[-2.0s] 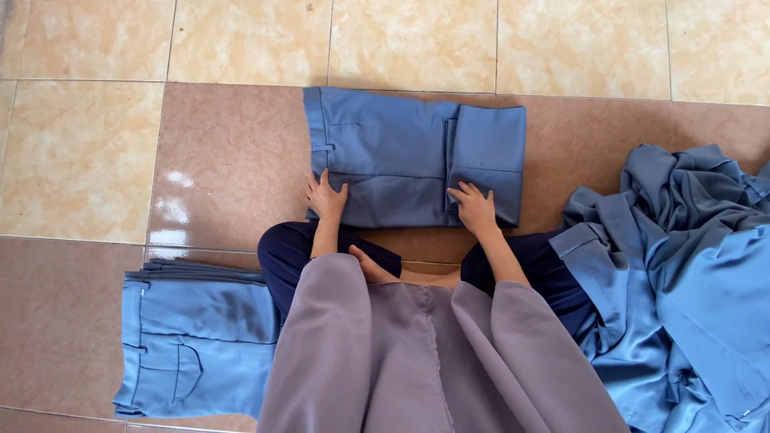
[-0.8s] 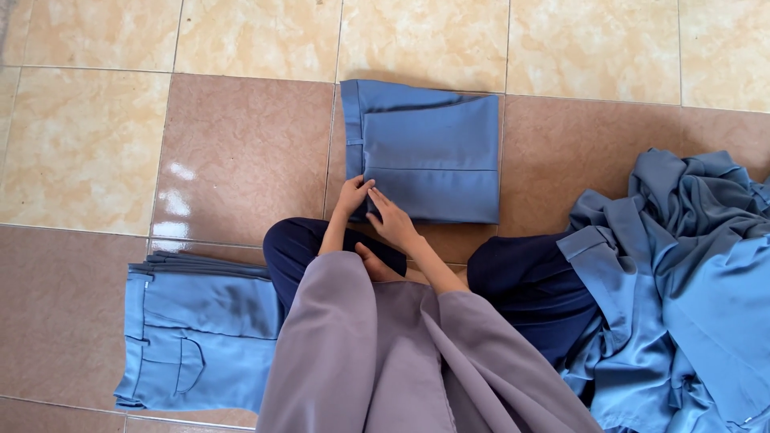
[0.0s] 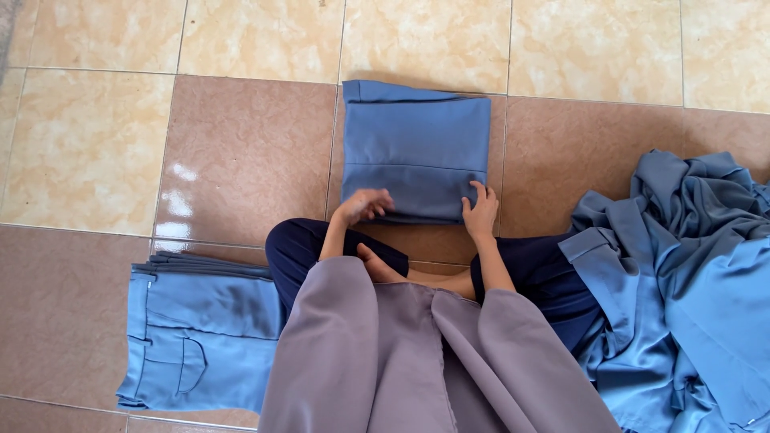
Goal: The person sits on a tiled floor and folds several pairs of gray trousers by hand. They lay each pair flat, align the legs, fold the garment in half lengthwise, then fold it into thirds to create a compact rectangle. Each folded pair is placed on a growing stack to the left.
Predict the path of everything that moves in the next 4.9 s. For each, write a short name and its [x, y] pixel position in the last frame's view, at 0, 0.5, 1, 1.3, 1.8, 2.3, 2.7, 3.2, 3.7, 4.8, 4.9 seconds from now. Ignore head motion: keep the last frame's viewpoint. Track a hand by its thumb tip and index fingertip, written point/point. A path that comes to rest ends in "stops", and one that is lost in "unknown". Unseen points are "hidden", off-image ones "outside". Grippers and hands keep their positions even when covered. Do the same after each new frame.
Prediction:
folded blue-gray trousers: [416, 154] [420, 146] [418, 148] [426, 150] [426, 147] [427, 148] [426, 151] [425, 153] [427, 156] [449, 153] [448, 154]
left hand: [386, 190]/[390, 200] [368, 178]/[353, 149] [400, 223]/[376, 213] [381, 198]/[371, 188] [387, 197]/[366, 187] [386, 191]/[378, 184] [387, 200]/[373, 200] [381, 195]/[364, 189] [395, 196]/[388, 170] [373, 179]/[364, 179] [389, 185]/[370, 177]
right hand: [464, 198]/[472, 181] [436, 212]/[436, 214] [471, 197]/[491, 179] [463, 212]/[482, 204] [458, 204]/[468, 196] [460, 204]/[464, 194] [468, 206]/[473, 204] [461, 204]/[471, 199] [465, 202]/[486, 191] [386, 227]/[390, 194] [391, 224]/[391, 196]

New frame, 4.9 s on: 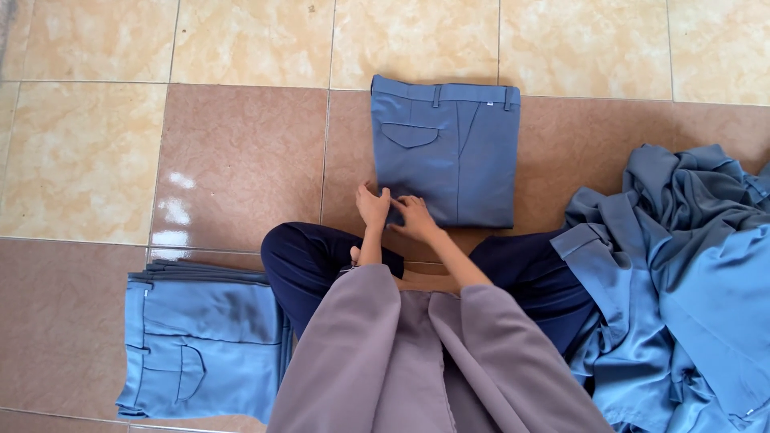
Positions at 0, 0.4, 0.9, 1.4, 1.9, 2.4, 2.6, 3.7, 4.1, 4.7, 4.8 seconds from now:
folded blue-gray trousers: [444, 155] [443, 154] [439, 150] [440, 150] [440, 150] [440, 150] [441, 150] [440, 174] [444, 175] [384, 168] [360, 175]
left hand: [386, 187]/[367, 180] [386, 198]/[376, 191] [373, 184]/[367, 182] [380, 184]/[374, 191] [376, 181]/[374, 191] [371, 193]/[377, 209] [379, 190]/[371, 194] [397, 175]/[389, 180] [388, 169]/[392, 177] [290, 171]/[301, 187] [260, 192]/[271, 206]
right hand: [389, 226]/[388, 198] [501, 196]/[521, 181] [496, 187]/[507, 181] [496, 181]/[502, 184] [500, 185]/[504, 185] [499, 199]/[505, 200] [499, 194]/[510, 193] [480, 173]/[496, 183] [493, 164]/[507, 174] [454, 133]/[474, 127] [433, 136]/[450, 123]

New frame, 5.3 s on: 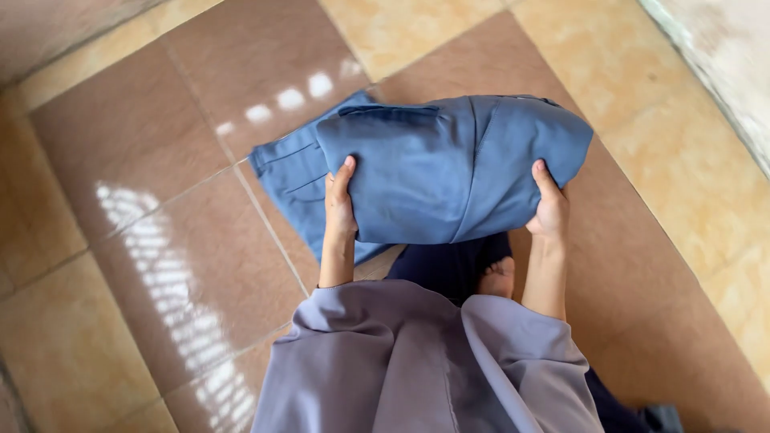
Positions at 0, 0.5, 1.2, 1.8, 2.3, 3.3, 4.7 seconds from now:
folded blue-gray trousers: [449, 167] [390, 154] [454, 163] [453, 159] [522, 180] [365, 165] [365, 165]
left hand: [352, 149]/[350, 156] [336, 161]/[329, 173] [414, 208]/[397, 197] [449, 193]/[431, 154] unknown
right hand: [541, 166]/[544, 150] [446, 157]/[471, 150] [520, 219]/[553, 198] [470, 189]/[488, 167] [527, 215]/[554, 200] [475, 162]/[496, 135] outside

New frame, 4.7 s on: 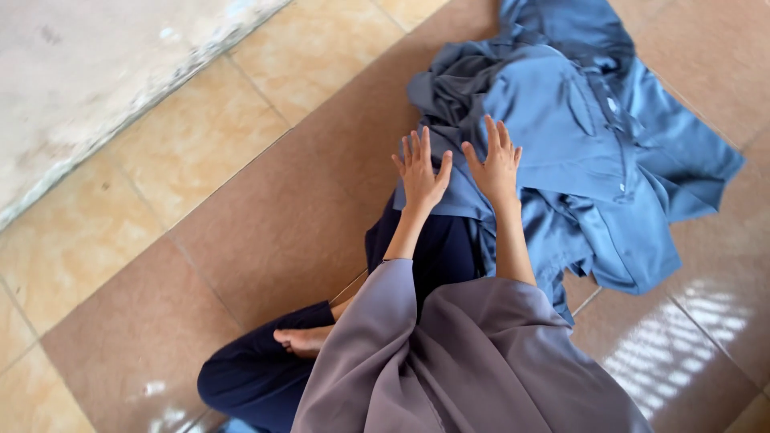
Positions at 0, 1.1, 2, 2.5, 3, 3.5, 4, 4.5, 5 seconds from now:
loose blue-gray trousers: [481, 108] [506, 150] [526, 163] [439, 144] [272, 195] [281, 213] [291, 207] [279, 217] [267, 220]
left hand: [450, 154]/[426, 128] [468, 146]/[447, 147] [501, 164]/[479, 139] [418, 160]/[394, 140] [278, 206]/[256, 204] [234, 270]/[208, 279] [335, 247]/[319, 227] [241, 295]/[206, 298] [314, 246]/[281, 225]
right hand: [461, 144]/[486, 116] [509, 180]/[509, 181] [507, 165]/[538, 146] [425, 146]/[445, 119] [280, 183]/[283, 154] [324, 214]/[334, 187] [333, 220]/[345, 198] [324, 238]/[331, 233] [303, 234]/[295, 234]

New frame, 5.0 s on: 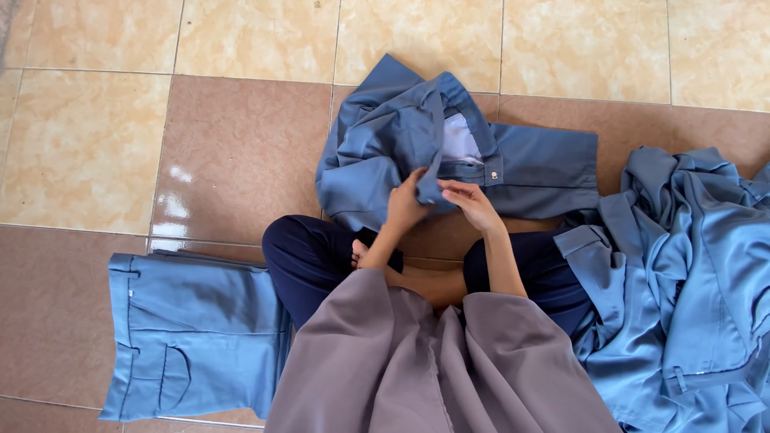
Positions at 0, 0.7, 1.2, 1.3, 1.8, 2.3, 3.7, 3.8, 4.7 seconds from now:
loose blue-gray trousers: [427, 154] [424, 150] [421, 150] [422, 150] [423, 155] [412, 149] [398, 136] [399, 136] [386, 143]
left hand: [435, 205]/[427, 166] [342, 164]/[354, 174] [347, 159]/[341, 172] [355, 173]/[322, 183] [347, 180]/[329, 176] [329, 133]/[315, 119] [301, 65]/[284, 47] [306, 59]/[293, 41] [313, 66]/[300, 49]
right hand: [443, 191]/[437, 185] [489, 169]/[494, 159] [469, 138]/[487, 151] [470, 140]/[485, 147] [476, 159]/[486, 159] [448, 112]/[447, 101] [444, 185]/[441, 186] [427, 205]/[421, 198] [365, 214]/[378, 213]

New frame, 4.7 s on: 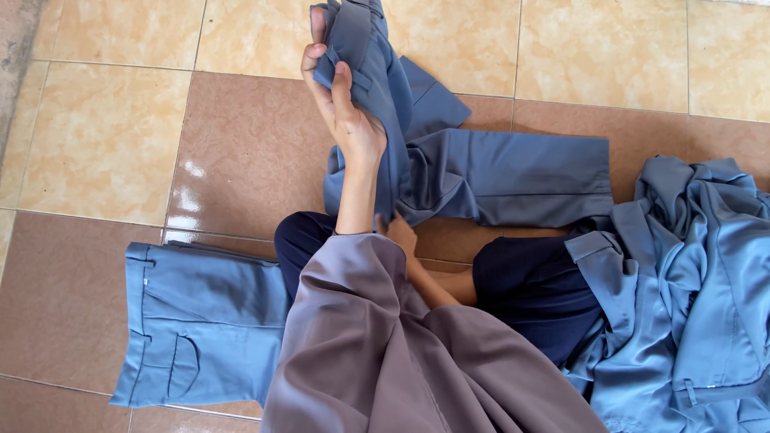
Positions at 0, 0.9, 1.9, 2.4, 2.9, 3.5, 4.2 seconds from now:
loose blue-gray trousers: [403, 144] [510, 104] [503, 147] [503, 146] [499, 147] [491, 151] [445, 159]
left hand: [339, 66]/[328, 49] [297, 138]/[286, 139] [442, 208]/[444, 194] [443, 213]/[451, 194] [426, 198]/[429, 190] [403, 159]/[396, 157] [359, 116]/[357, 117]
right hand: [378, 214]/[391, 214] [534, 167]/[537, 154] [489, 194]/[493, 192] [488, 193]/[492, 191] [480, 193]/[484, 192] [483, 200]/[490, 191] [505, 189]/[506, 185]

